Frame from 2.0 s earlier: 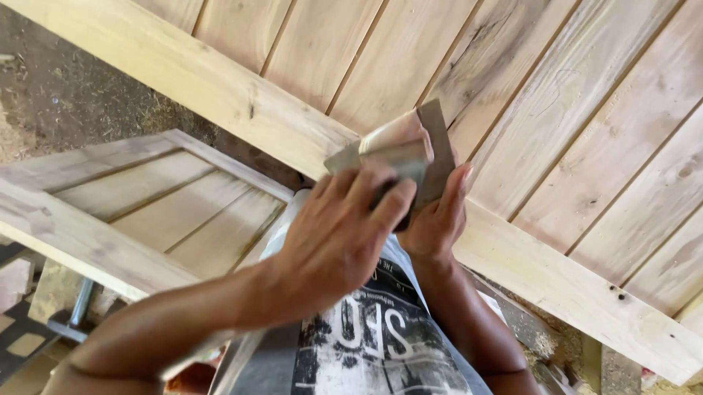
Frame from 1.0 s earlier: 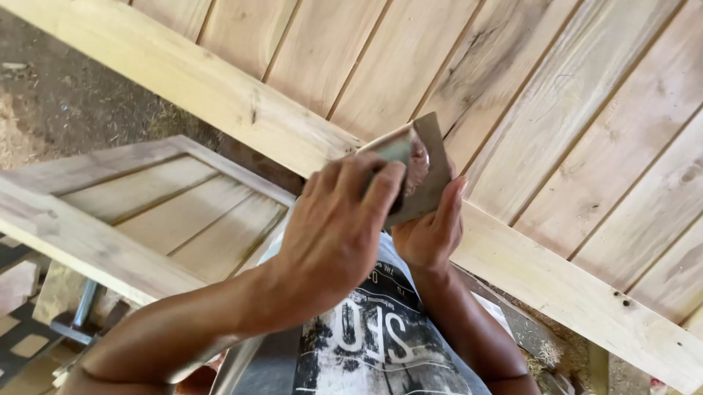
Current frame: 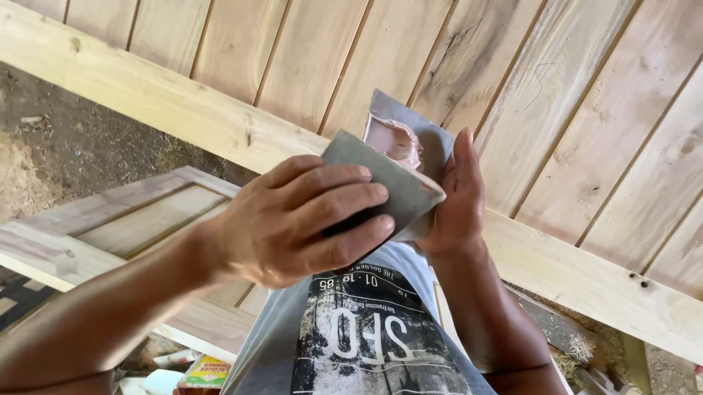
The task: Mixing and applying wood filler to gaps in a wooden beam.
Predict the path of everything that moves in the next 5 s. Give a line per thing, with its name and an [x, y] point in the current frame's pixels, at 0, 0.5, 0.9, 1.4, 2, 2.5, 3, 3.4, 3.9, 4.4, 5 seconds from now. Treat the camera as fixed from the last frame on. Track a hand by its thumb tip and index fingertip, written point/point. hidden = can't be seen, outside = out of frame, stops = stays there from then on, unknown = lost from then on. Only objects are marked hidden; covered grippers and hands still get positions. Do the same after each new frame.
small dark metal scraper: [373, 197] [322, 176] [290, 108] [323, 132] [353, 166] [322, 167] [380, 180] [327, 172] [303, 106] [335, 143] [353, 182]
large gray metal scraper with pink filler: [409, 154] [420, 170] [420, 175] [407, 193] [406, 179] [404, 166] [402, 137] [424, 164] [412, 181] [391, 163] [395, 128]
left hand: [363, 229]/[382, 214] [334, 208]/[335, 198] [264, 112]/[280, 86] [302, 129]/[327, 108] [338, 159]/[362, 141] [296, 154]/[325, 133] [368, 225]/[387, 222] [345, 209]/[344, 204] [280, 102]/[300, 76] [321, 139]/[339, 120] [340, 171]/[359, 153]
right hand: [472, 133]/[411, 129] [508, 117]/[428, 116] [485, 114]/[435, 119] [444, 130]/[413, 140] [413, 119]/[390, 132] [437, 117]/[410, 128] [435, 123]/[404, 131] [461, 112]/[425, 113] [454, 125]/[435, 132] [414, 113]/[401, 121] [424, 88]/[413, 96]

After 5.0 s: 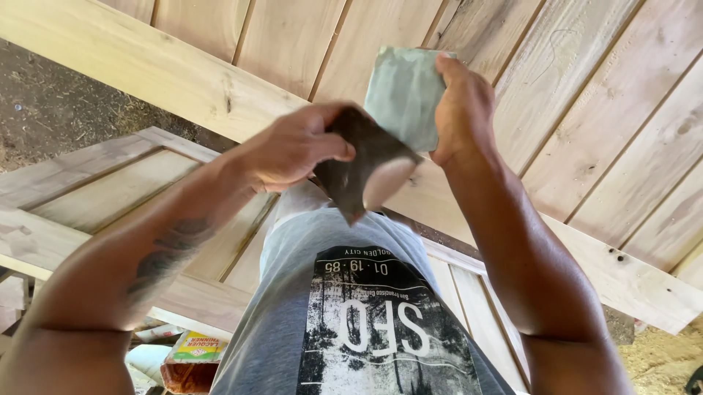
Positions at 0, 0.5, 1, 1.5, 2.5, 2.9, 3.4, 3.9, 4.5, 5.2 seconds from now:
small dark metal scraper: [362, 162] [398, 115] [368, 147] [349, 154] [382, 185] [383, 165] [373, 151] [384, 153] [375, 174] [380, 185]
large gray metal scraper with pink filler: [406, 99] [422, 152] [439, 147] [431, 127] [394, 131] [402, 130] [411, 138] [416, 138] [394, 129] [403, 129]
left hand: [349, 149]/[370, 128] [363, 123]/[388, 82] [371, 196]/[378, 188] [311, 171]/[334, 118] [383, 225]/[403, 174] [383, 207]/[397, 154] [369, 195]/[384, 139] [379, 192]/[393, 139] [381, 215]/[399, 170] [380, 222]/[408, 175]
right hand: [446, 53]/[429, 61] [456, 111]/[421, 105] [488, 107]/[447, 100] [513, 114]/[472, 88] [471, 141]/[432, 108] [475, 147]/[434, 113] [471, 153]/[432, 122] [468, 153]/[434, 119] [469, 141]/[427, 109] [487, 131]/[448, 94]

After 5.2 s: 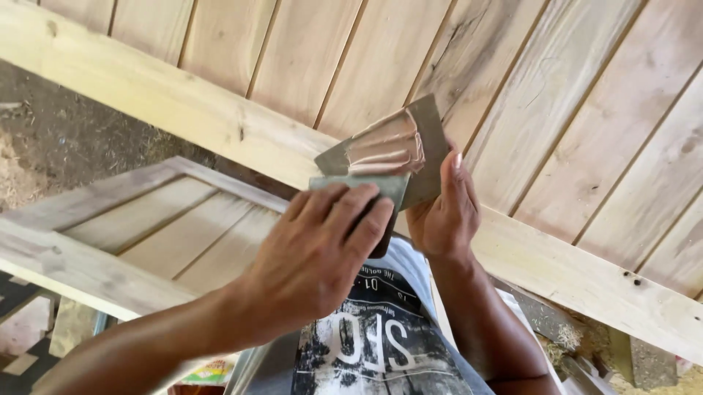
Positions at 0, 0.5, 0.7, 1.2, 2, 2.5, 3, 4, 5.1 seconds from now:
small dark metal scraper: [362, 203] [394, 204] [389, 216] [291, 189] [194, 117] [217, 93] [213, 97] [216, 97] [217, 137]
large gray metal scraper with pink filler: [390, 154] [406, 156] [401, 154] [330, 182] [302, 197] [303, 182] [278, 165] [321, 171] [353, 187]
left hand: [365, 238]/[387, 194] [351, 227]/[391, 188] [362, 232]/[392, 213] [291, 227]/[297, 240] [186, 135]/[197, 112] [200, 79]/[224, 61] [195, 84]/[219, 73] [184, 77]/[219, 60] [206, 149]/[210, 132]
right hand: [465, 155]/[430, 122] [474, 139]/[427, 121] [471, 133]/[411, 121] [405, 149]/[352, 145] [366, 164]/[319, 153] [350, 144]/[304, 140] [310, 120]/[290, 127] [343, 114]/[317, 115] [420, 200]/[391, 166]

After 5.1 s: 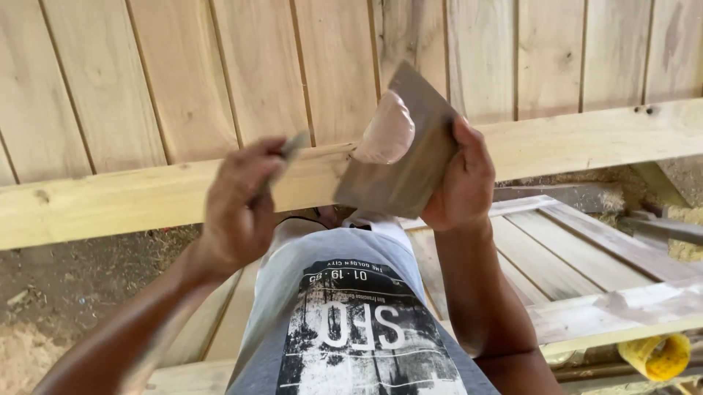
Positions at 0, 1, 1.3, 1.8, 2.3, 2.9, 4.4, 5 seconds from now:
small dark metal scraper: [280, 162] [439, 141] [466, 129] [486, 112] [497, 125] [475, 114] [331, 150] [274, 95]
large gray metal scraper with pink filler: [401, 145] [442, 115] [454, 100] [471, 96] [473, 101] [487, 101] [438, 119] [385, 144]
left hand: [274, 180]/[276, 159] [455, 174]/[459, 125] [478, 164]/[482, 114] [490, 150]/[497, 97] [497, 161]/[503, 105] [489, 149]/[495, 100] [342, 178]/[345, 149] [249, 97]/[266, 65]
right hand: [463, 119]/[424, 107] [502, 100]/[457, 82] [513, 86]/[473, 74] [526, 86]/[486, 76] [535, 83]/[489, 76] [536, 83]/[486, 72] [486, 43]/[452, 71] [402, 68]/[375, 91]

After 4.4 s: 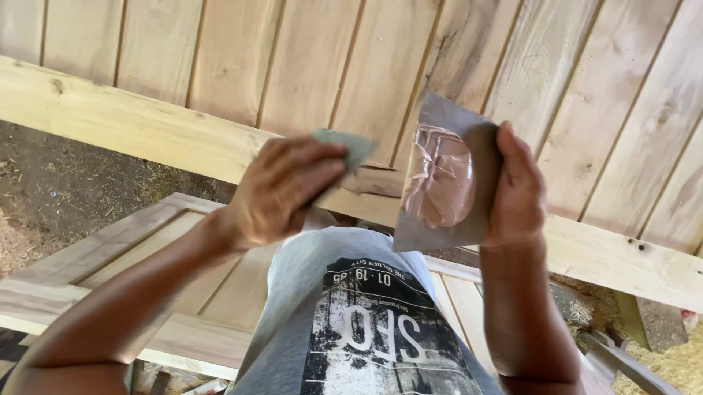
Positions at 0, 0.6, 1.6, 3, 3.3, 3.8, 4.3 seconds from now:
small dark metal scraper: [335, 162] [309, 92] [313, 152] [334, 108] [432, 156] [479, 197] [404, 156]
large gray metal scraper with pink filler: [445, 176] [389, 177] [370, 126] [519, 199] [505, 201] [500, 201] [516, 229]
left hand: [335, 190]/[347, 167] [286, 84]/[313, 63] [292, 137]/[331, 124] [317, 121]/[329, 93] [422, 159]/[449, 142] [478, 222]/[490, 213] [394, 152]/[404, 156]
right hand: [513, 129]/[474, 140] [431, 118]/[400, 126] [397, 92]/[385, 104] [564, 188]/[540, 175] [543, 185]/[519, 175] [537, 182]/[514, 172] [547, 219]/[528, 212]

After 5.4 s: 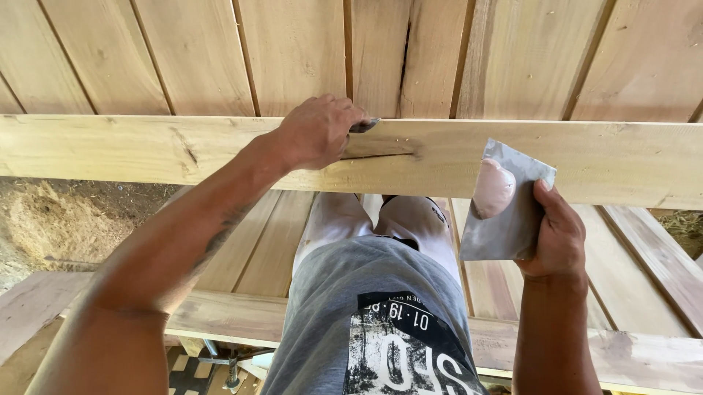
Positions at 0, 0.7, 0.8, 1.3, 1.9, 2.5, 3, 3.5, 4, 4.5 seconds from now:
small dark metal scraper: [360, 125] [356, 131] [357, 132] [316, 154] [378, 201] [329, 141] [335, 146] [338, 162] [370, 211] [353, 204]
large gray metal scraper with pink filler: [505, 203] [503, 205] [504, 205] [494, 199] [448, 192] [491, 176] [483, 185] [481, 192] [463, 196] [448, 199]
left hand: [343, 132]/[365, 122] [336, 148]/[359, 129] [335, 149]/[359, 131] [303, 167]/[327, 144] [381, 250]/[404, 225] [312, 161]/[336, 131] [344, 163]/[354, 134] [346, 176]/[357, 149] [379, 246]/[403, 229] [357, 244]/[380, 227]
right hand: [549, 184]/[521, 173] [547, 183]/[519, 173] [545, 183]/[519, 171] [533, 174]/[507, 163] [481, 152]/[453, 145] [526, 152]/[502, 143] [517, 157]/[493, 151] [514, 164]/[492, 157] [489, 154]/[460, 149] [471, 158]/[444, 155]

